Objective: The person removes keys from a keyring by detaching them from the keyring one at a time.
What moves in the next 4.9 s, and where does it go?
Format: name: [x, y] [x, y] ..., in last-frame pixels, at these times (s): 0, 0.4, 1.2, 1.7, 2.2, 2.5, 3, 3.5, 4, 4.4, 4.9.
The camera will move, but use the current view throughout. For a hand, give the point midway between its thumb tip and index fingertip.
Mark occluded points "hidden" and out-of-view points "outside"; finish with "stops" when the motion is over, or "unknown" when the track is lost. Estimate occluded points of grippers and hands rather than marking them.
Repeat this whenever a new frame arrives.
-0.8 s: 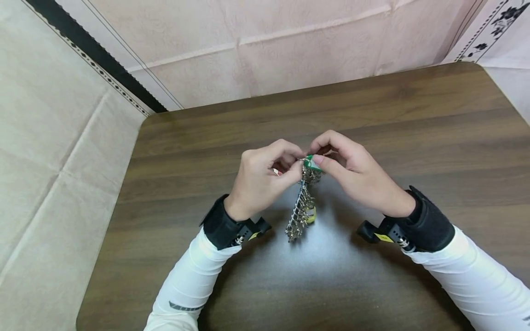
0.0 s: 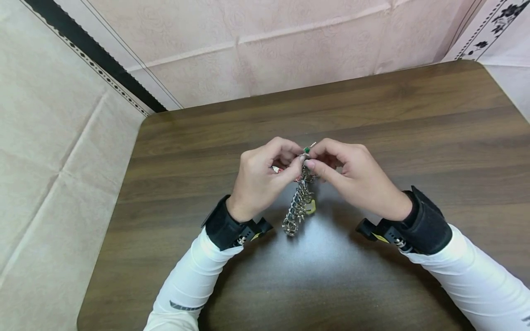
metal key organizer ring with blue handle: [300, 199] [302, 199] [311, 203] [314, 201] [310, 201] [307, 202] [306, 199] [309, 199] [309, 202] [308, 200] [314, 200]

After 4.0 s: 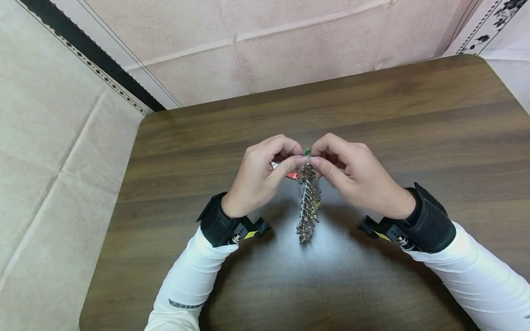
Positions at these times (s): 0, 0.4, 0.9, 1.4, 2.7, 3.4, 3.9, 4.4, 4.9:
metal key organizer ring with blue handle: [308, 200] [308, 198] [313, 199] [312, 198] [318, 201] [317, 203] [318, 198] [317, 194] [320, 193]
key with green tag: [308, 153] [308, 150] [305, 150] [306, 150] [305, 153] [307, 155] [308, 151] [299, 145] [296, 164]
left hand: [302, 159] [303, 159] [304, 161] [302, 156] [300, 161] [305, 169] [296, 154] [287, 156] [288, 161]
right hand: [310, 163] [313, 159] [312, 156] [310, 158] [311, 158] [312, 157] [318, 151] [317, 154] [317, 156]

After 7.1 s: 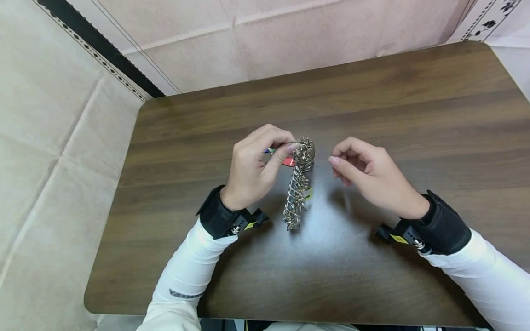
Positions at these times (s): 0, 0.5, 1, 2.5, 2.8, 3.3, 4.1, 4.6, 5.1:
metal key organizer ring with blue handle: [298, 184] [298, 185] [295, 179] [305, 192] [305, 197] [308, 201] [312, 200] stops
key with yellow tag: [308, 195] [308, 195] [314, 195] hidden hidden hidden hidden hidden [325, 164]
left hand: [294, 145] [294, 145] [287, 139] [292, 140] [299, 146] [307, 157] [303, 156] stops
right hand: [329, 163] [308, 194] [309, 191] [309, 171] [308, 169] [309, 168] [312, 164] [313, 165] [306, 170]

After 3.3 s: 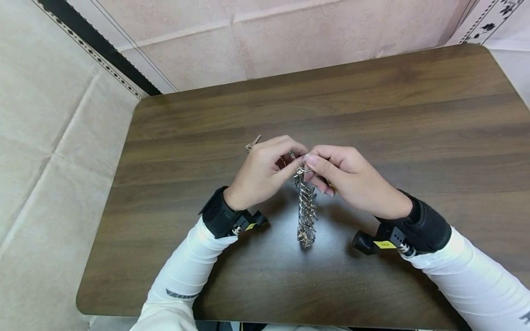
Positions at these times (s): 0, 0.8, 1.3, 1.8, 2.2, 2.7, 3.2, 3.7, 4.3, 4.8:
key with yellow tag: hidden hidden hidden [323, 166] [324, 164] [322, 166] [326, 171] [326, 171] [322, 181] [323, 184]
left hand: [305, 159] [301, 158] [300, 161] [297, 158] [299, 158] [296, 157] [293, 154] [292, 155] [293, 154] [296, 158]

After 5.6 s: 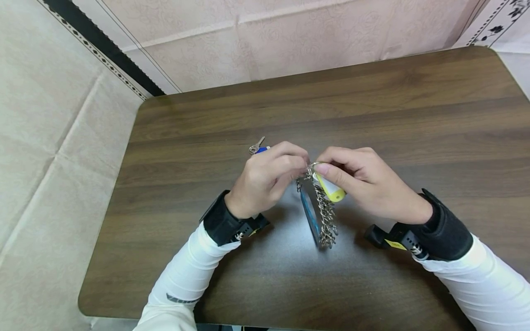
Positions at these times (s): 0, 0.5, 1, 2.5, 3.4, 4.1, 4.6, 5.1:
metal key organizer ring with blue handle: [317, 208] [319, 209] [321, 205] [327, 202] [322, 201] [320, 201] [323, 203] [325, 203]
key with yellow tag: [331, 188] [333, 187] [331, 176] [308, 151] hidden hidden hidden hidden
right hand: [316, 174] [317, 172] [317, 160] [315, 168] stops

